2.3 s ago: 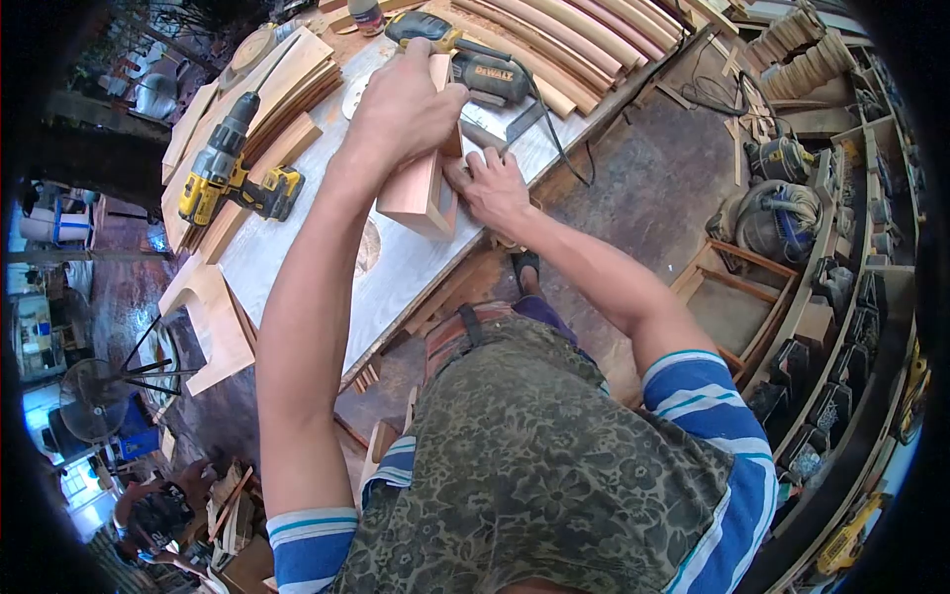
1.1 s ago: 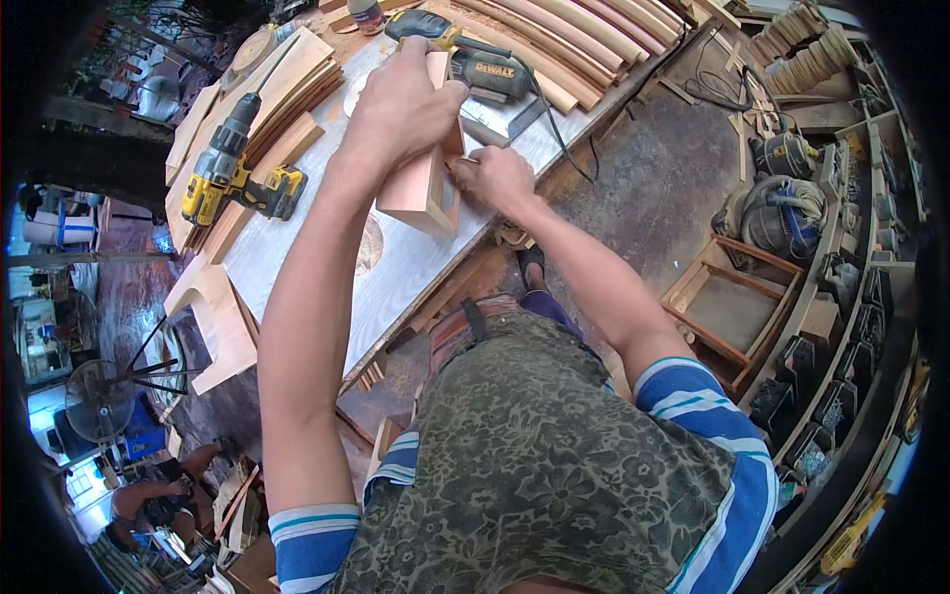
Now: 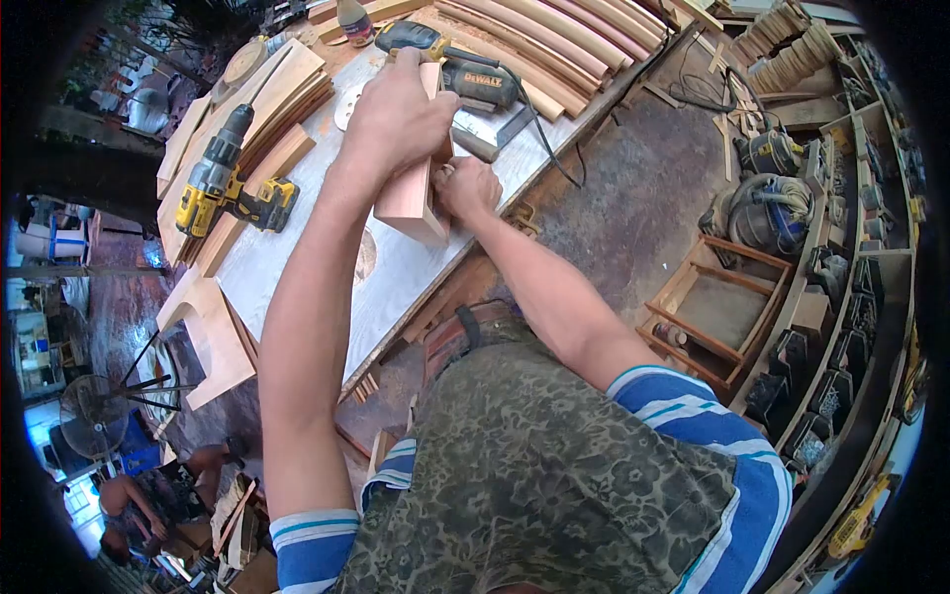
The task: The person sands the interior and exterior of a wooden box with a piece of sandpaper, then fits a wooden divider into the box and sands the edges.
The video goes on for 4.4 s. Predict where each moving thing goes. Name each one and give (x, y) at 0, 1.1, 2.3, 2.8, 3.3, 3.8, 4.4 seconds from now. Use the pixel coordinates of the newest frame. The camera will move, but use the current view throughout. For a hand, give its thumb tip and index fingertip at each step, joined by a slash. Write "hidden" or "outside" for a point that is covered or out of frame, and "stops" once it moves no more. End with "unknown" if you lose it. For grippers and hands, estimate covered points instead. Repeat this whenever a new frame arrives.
wooden box with handle slots: (419, 172) (422, 169) (426, 166) (428, 168) (426, 165) (422, 168) (383, 171)
folded sandpaper disc: (441, 175) (443, 197) (443, 198) (439, 206) (437, 203) (441, 205) (466, 203)
left hand: (444, 94)/(414, 69) (445, 94)/(414, 63) (444, 96)/(418, 67) (441, 93)/(416, 67) (443, 93)/(408, 69) (442, 94)/(414, 70) (360, 115)/(337, 88)
right hand: (439, 173)/(448, 172) (457, 208)/(457, 204) (453, 222)/(447, 216) (455, 225)/(455, 217) (451, 226)/(452, 219) (464, 206)/(461, 199) (474, 186)/(463, 175)

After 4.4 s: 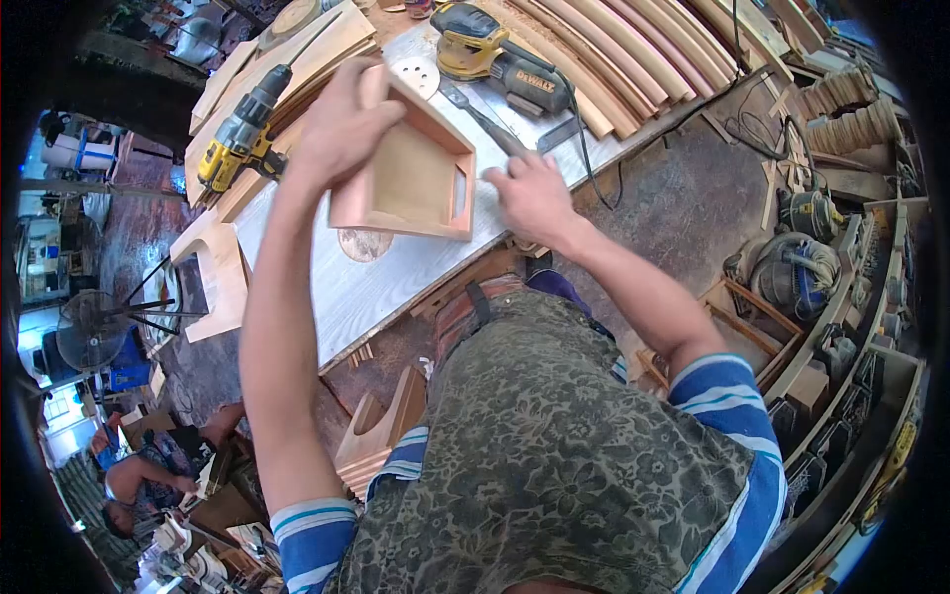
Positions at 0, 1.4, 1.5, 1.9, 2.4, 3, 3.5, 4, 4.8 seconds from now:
wooden box with handle slots: (410, 166) (422, 237) (421, 237) (440, 238) (431, 197) stops
folded sandpaper disc: (491, 208) (546, 265) (538, 260) (536, 265) (525, 242) (517, 245) (518, 219) (519, 234) (513, 255)
left hand: (394, 105)/(377, 70) (354, 235)/(327, 225) (361, 220)/(333, 212) (408, 199)/(379, 179) (447, 220)/(435, 210) (450, 209)/(430, 177) stops
right hand: (503, 193)/(494, 178) (535, 241)/(535, 244) (527, 237)/(528, 240) (527, 245)/(527, 242) (517, 223)/(521, 213) (510, 213)/(517, 213) (506, 199)/(524, 194) (505, 210)/(524, 202) (503, 224)/(519, 226)

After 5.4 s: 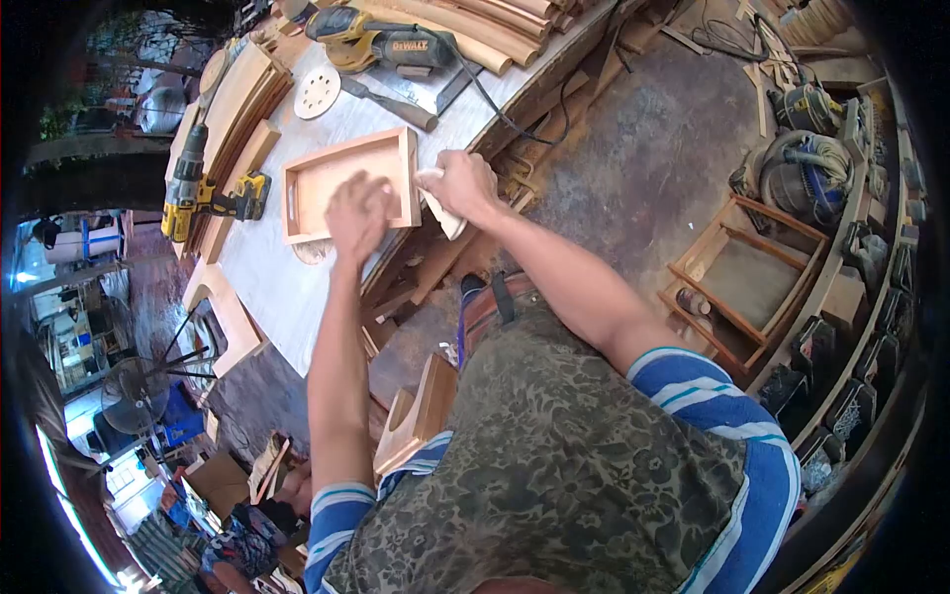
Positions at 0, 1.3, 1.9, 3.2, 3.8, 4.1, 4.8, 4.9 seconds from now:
wooden box with handle slots: (350, 184) (374, 187) stops
folded sandpaper disc: (439, 205) (445, 236) (446, 227) (442, 220) (431, 230) (422, 235) (427, 223) (423, 232)
left hand: (389, 192)/(382, 181) (426, 189)/(409, 133) (424, 193)/(412, 132) (424, 187)/(410, 137) stops
right hand: (421, 178)/(442, 172) (447, 206)/(450, 207) (435, 232)/(434, 227) (451, 232)/(431, 213) (440, 236)/(420, 221) (424, 240)/(411, 224) stops

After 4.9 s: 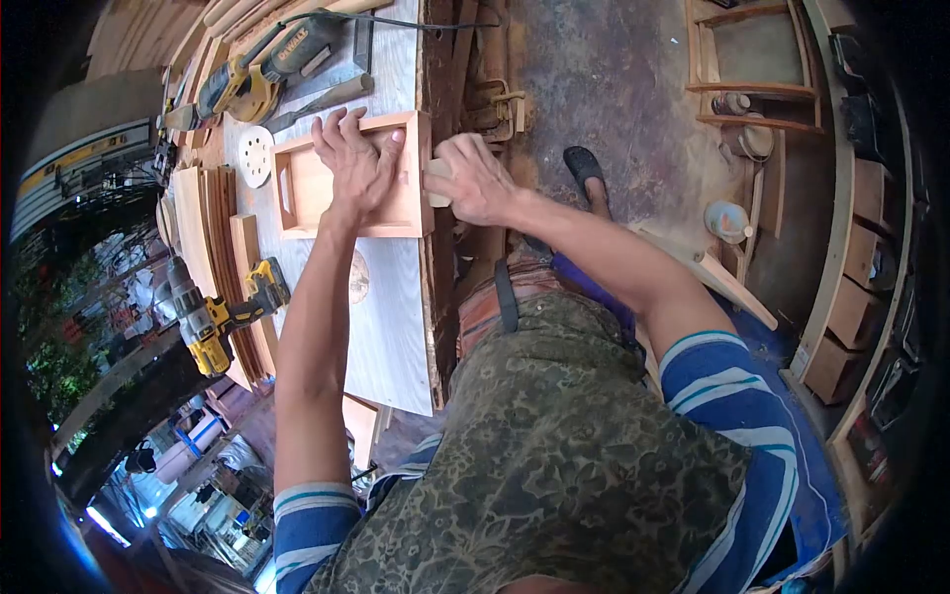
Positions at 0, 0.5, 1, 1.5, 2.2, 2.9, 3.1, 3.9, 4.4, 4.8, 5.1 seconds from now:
folded sandpaper disc: (438, 181) (440, 173) (440, 164) (440, 170) (472, 188) (444, 180) (446, 179) (444, 177) (444, 187) (439, 182) (439, 177)
right hand: (445, 183)/(420, 176) (457, 181)/(425, 174) (453, 169)/(426, 166) (448, 181)/(423, 173) (467, 188)/(460, 176) (433, 198)/(437, 186) (434, 196)/(444, 180) (437, 197)/(449, 189) (441, 203)/(453, 190) (444, 201)/(454, 185) (436, 193)/(448, 181)

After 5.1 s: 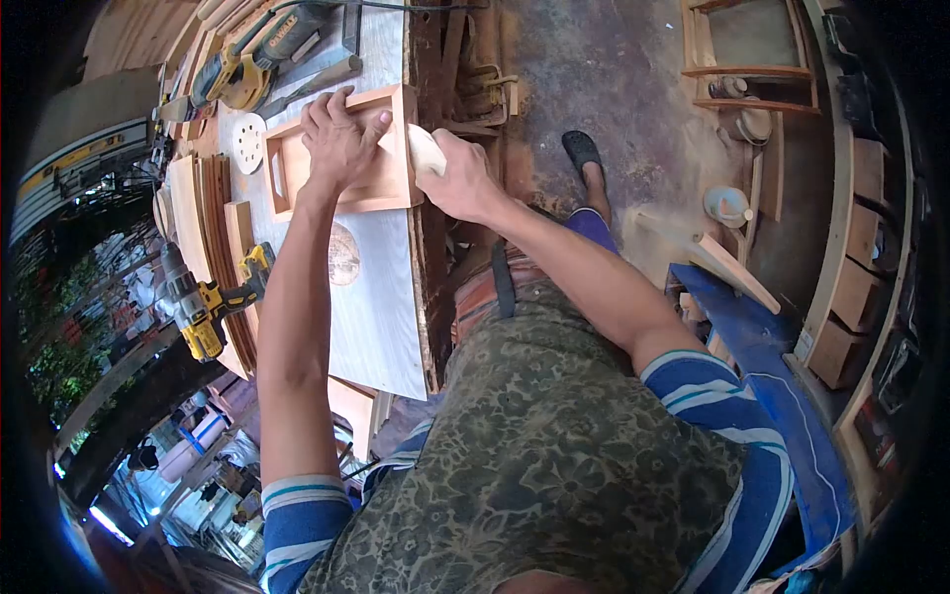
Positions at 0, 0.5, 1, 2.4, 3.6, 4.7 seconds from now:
folded sandpaper disc: (426, 151) (430, 143) (431, 151) (428, 130) (444, 128) (419, 132)
right hand: (423, 167)/(435, 155) (427, 161)/(439, 147) (421, 169)/(425, 165) (422, 153)/(422, 147) (472, 129)/(450, 120) (430, 121)/(421, 115)

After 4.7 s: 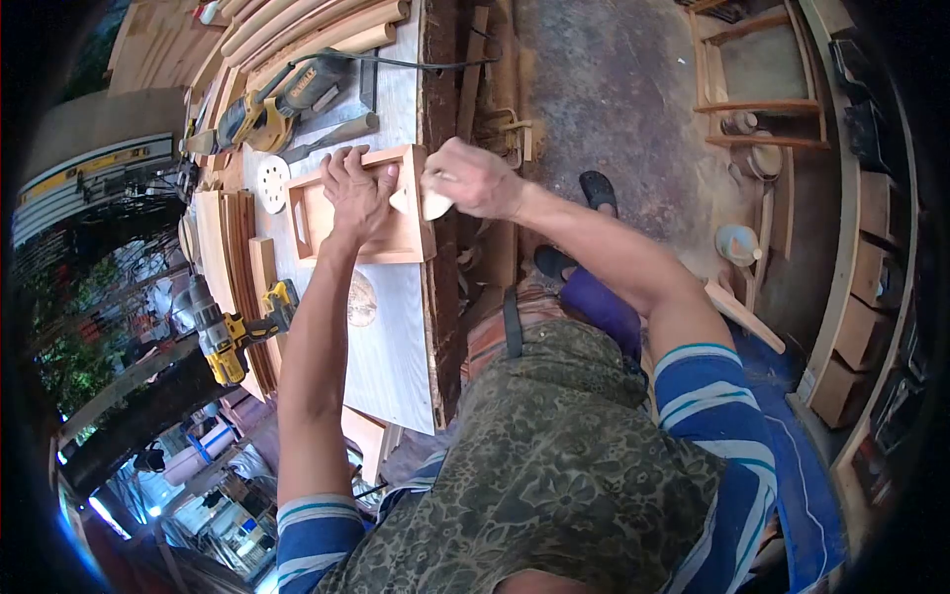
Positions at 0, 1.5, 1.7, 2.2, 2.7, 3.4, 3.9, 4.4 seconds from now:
wooden box with handle slots: (358, 206) (353, 214) (340, 211) (327, 262) (316, 266) (317, 268) (318, 273) (323, 274)
folded sandpaper disc: (430, 198) (673, 210) (686, 183) (496, 138) (424, 187) (420, 187) (420, 187) (422, 166)
left hand: (395, 172)/(360, 146) (398, 164)/(394, 139) (367, 156)/(369, 136) (356, 240)/(346, 204) (352, 223)/(339, 204) (354, 220)/(337, 207) stops
right hand: (441, 186)/(433, 180) (667, 226)/(672, 214) (678, 196)/(683, 182) (528, 125)/(494, 123) (445, 183)/(411, 186) (439, 186)/(402, 200) (437, 187)/(393, 197) (425, 170)/(422, 173)

